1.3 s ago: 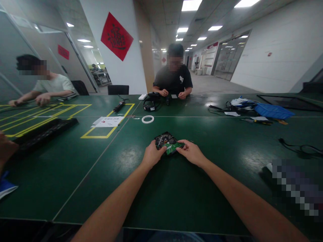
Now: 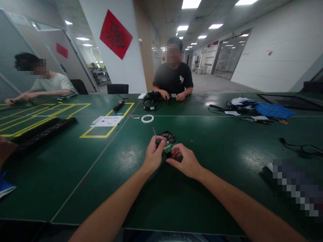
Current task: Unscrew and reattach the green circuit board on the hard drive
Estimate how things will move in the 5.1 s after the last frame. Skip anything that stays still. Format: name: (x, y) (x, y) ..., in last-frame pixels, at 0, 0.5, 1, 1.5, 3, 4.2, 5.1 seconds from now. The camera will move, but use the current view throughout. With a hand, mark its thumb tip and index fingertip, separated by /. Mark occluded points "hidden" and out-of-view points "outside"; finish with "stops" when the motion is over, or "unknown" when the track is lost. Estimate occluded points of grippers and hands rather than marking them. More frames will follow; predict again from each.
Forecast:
green circuit board: (170, 147) (176, 146) hidden hidden (167, 146) (164, 144) (162, 144)
screwdriver with dark green handle: (157, 140) (200, 139) (192, 140) (196, 140) (197, 138) (192, 142) (194, 139)
left hand: (163, 141)/(165, 140) (178, 156)/(176, 144) (178, 149)/(177, 145) (176, 151)/(178, 144) (173, 151)/(169, 146) (168, 151)/(163, 141) (165, 152)/(163, 141)
right hand: (170, 158)/(171, 150) (196, 139)/(196, 138) (189, 139)/(189, 139) (193, 139)/(193, 138) (197, 138)/(196, 137) (192, 142)/(191, 141) (194, 140)/(193, 139)

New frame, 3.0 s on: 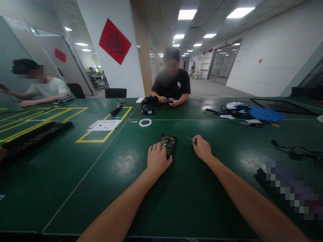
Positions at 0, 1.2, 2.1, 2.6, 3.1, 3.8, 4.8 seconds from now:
black hard drive: (166, 144) (166, 144) (165, 144) (164, 145) (164, 145) (172, 153) (175, 162)
green circuit board: (165, 149) (161, 148) (160, 148) (157, 146) (157, 146) (164, 153) (167, 159)
screwdriver with dark green handle: (194, 141) (189, 145) (191, 142) (194, 141) (187, 141) (196, 141) (181, 153)
left hand: (171, 154)/(166, 149) (166, 154)/(161, 145) (163, 155)/(161, 145) (159, 156)/(159, 144) (159, 156)/(159, 144) (162, 167)/(166, 152) (165, 174)/(172, 155)
right hand: (194, 141)/(193, 140) (189, 145)/(188, 144) (191, 143)/(190, 142) (192, 142)/(191, 142) (186, 142)/(186, 142) (193, 141)/(191, 140) (177, 152)/(176, 154)

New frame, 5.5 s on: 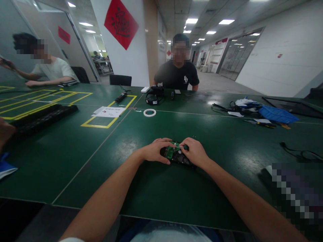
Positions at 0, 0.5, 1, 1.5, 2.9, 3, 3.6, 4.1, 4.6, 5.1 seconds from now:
black hard drive: (178, 155) (179, 154) (181, 154) (186, 153) stops
green circuit board: (171, 151) (172, 150) (174, 150) (178, 150) stops
screwdriver with dark green handle: (185, 147) (190, 143) (205, 132) (209, 131) (197, 135) (197, 134) (197, 134) (198, 133) (195, 134) (195, 133)
left hand: (169, 164)/(176, 146) (169, 165)/(176, 147) (170, 164)/(177, 147) (177, 166)/(182, 148) (176, 168)/(182, 148) (175, 169)/(181, 148) (174, 164)/(180, 149) stops
right hand: (182, 146)/(181, 147) (186, 144)/(184, 142) (201, 132)/(204, 128) (204, 130)/(210, 123) (195, 135)/(197, 122) (195, 135)/(199, 122) (195, 136)/(199, 127) (196, 136)/(201, 127) (192, 138)/(198, 126) (193, 137)/(198, 126)

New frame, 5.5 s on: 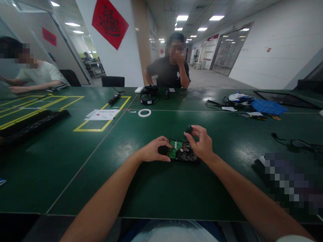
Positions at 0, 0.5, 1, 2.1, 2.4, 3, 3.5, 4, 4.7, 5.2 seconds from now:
black hard drive: (181, 152) (181, 152) (181, 152) (183, 152) (182, 152) (179, 148) (174, 148) (173, 145) stops
green circuit board: (174, 149) (174, 149) (175, 150) (175, 150) (175, 150) (174, 141) (174, 142) (178, 141) stops
screwdriver with dark green handle: (188, 130) (190, 131) (191, 131) (191, 130) (193, 133) (201, 137) (197, 134) (197, 137) (188, 141) (192, 138)
left hand: (169, 162)/(174, 148) (169, 162)/(173, 148) (170, 165)/(175, 148) (176, 166)/(179, 146) (176, 166)/(178, 147) (166, 149)/(169, 136) (185, 158)/(171, 137) (174, 158)/(174, 139) (174, 158)/(177, 143) (174, 158)/(177, 143)
right hand: (186, 135)/(192, 125) (189, 133)/(193, 126) (187, 133)/(192, 123) (187, 132)/(194, 123) (186, 133)/(190, 128) (197, 141)/(195, 140) (195, 136)/(194, 131) (195, 137)/(195, 137) (184, 143)/(183, 143) (187, 140)/(186, 140)

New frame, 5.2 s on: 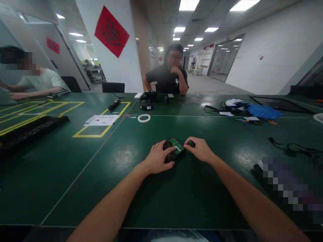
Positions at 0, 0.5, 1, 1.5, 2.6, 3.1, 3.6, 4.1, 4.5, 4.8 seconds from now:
screwdriver with dark green handle: (191, 143) (188, 145) (187, 146) (187, 146) (187, 147) (208, 134) (200, 137) (196, 139) (194, 139) (192, 141)
right hand: (186, 145)/(185, 145) (183, 146)/(183, 147) (182, 148)/(182, 147) (182, 147)/(182, 147) (183, 148)/(182, 149) (207, 125)/(203, 132) (201, 128)/(198, 136) (197, 131)/(194, 141) (198, 130)/(191, 139) (196, 132)/(191, 137)

